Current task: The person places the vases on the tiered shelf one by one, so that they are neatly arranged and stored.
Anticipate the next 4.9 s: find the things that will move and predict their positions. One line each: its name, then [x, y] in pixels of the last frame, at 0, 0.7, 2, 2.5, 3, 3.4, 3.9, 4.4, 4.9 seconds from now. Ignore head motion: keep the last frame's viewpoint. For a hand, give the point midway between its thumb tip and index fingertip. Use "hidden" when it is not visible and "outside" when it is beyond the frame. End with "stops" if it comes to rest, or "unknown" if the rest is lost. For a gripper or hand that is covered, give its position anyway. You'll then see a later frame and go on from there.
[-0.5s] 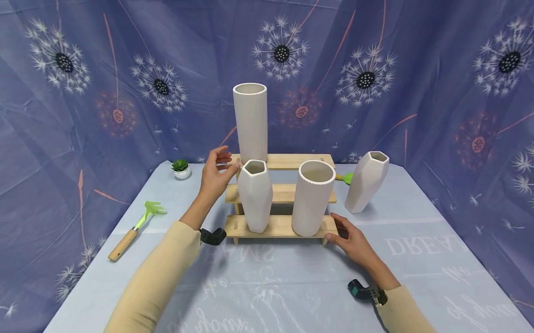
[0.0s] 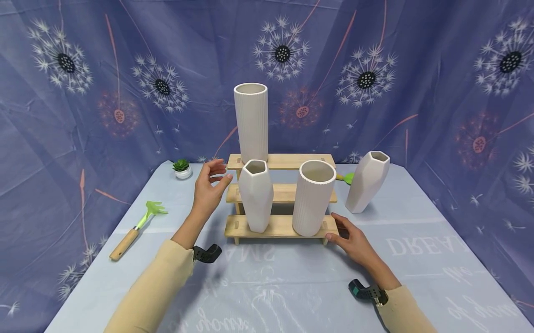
left hand: [226, 168] [223, 189] [231, 222] [235, 224] stops
right hand: [331, 226] [331, 226] [330, 226] [331, 226] [331, 226] [334, 223] [343, 217] [356, 214] [365, 210]

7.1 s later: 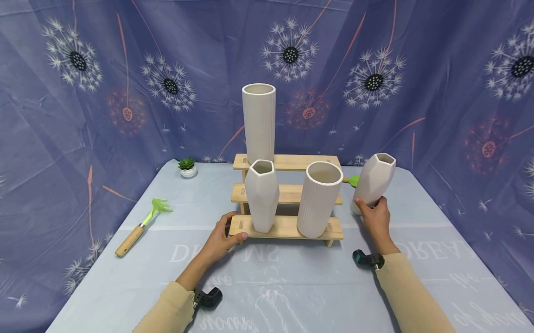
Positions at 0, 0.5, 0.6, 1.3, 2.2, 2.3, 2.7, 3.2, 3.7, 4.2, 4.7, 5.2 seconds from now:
white faceted vase: [374, 184] [372, 184] [372, 183] [377, 178] [381, 157] [382, 154] [376, 144] [366, 131] [354, 125] [339, 124] [332, 123] [323, 123]
right hand: [370, 197] [368, 197] [368, 196] [371, 194] [374, 174] [374, 171] [368, 161] [357, 151] [345, 145] [332, 143] [324, 142] [318, 139]

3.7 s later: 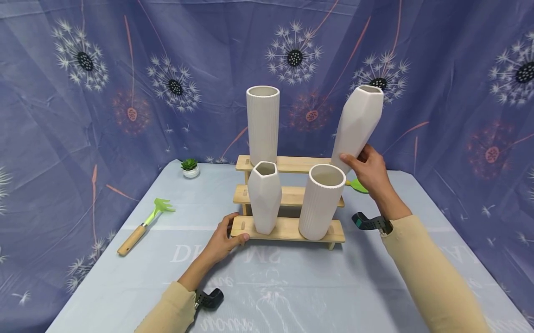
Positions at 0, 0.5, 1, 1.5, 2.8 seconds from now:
white faceted vase: [357, 128] [343, 127] [335, 126] [327, 126] [321, 126]
right hand: [348, 148] [335, 145] [327, 145] [322, 142] [328, 147]

